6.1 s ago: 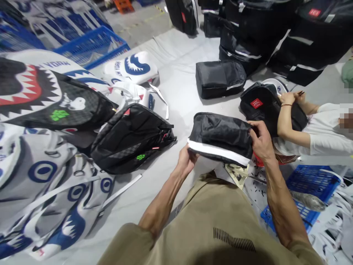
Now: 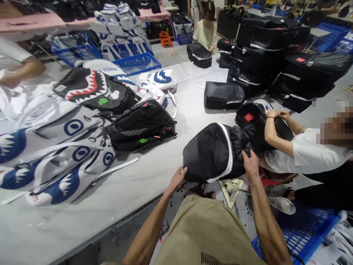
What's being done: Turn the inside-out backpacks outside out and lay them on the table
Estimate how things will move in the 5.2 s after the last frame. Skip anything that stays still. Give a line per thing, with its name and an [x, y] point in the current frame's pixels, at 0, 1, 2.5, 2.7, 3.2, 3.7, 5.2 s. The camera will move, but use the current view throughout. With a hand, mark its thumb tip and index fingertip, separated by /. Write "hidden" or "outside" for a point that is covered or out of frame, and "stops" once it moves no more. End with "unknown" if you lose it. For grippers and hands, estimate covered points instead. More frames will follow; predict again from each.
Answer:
white shark-print backpack with black lining: [216, 153] [196, 156] [189, 153] [189, 150] [190, 152] [186, 154] [203, 237]
left hand: [187, 165]/[184, 164] [189, 157]/[184, 158] [186, 180]/[183, 160] [185, 177]/[184, 162] [178, 159]/[178, 148] [168, 153]/[171, 156] unknown
right hand: [238, 148]/[238, 148] [278, 194]/[286, 202] [197, 147]/[209, 143] [198, 146]/[210, 143] [196, 152]/[206, 150] [199, 155]/[207, 154] outside/[229, 251]

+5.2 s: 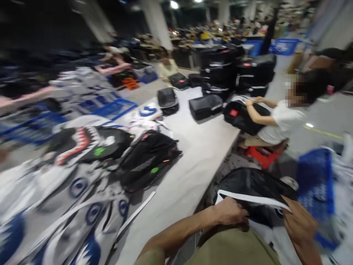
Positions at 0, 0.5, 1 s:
white shark-print backpack with black lining: [255, 202] [286, 199] [291, 183]
right hand: [285, 206]/[278, 196] [330, 225]/[318, 213] [306, 167]/[317, 180]

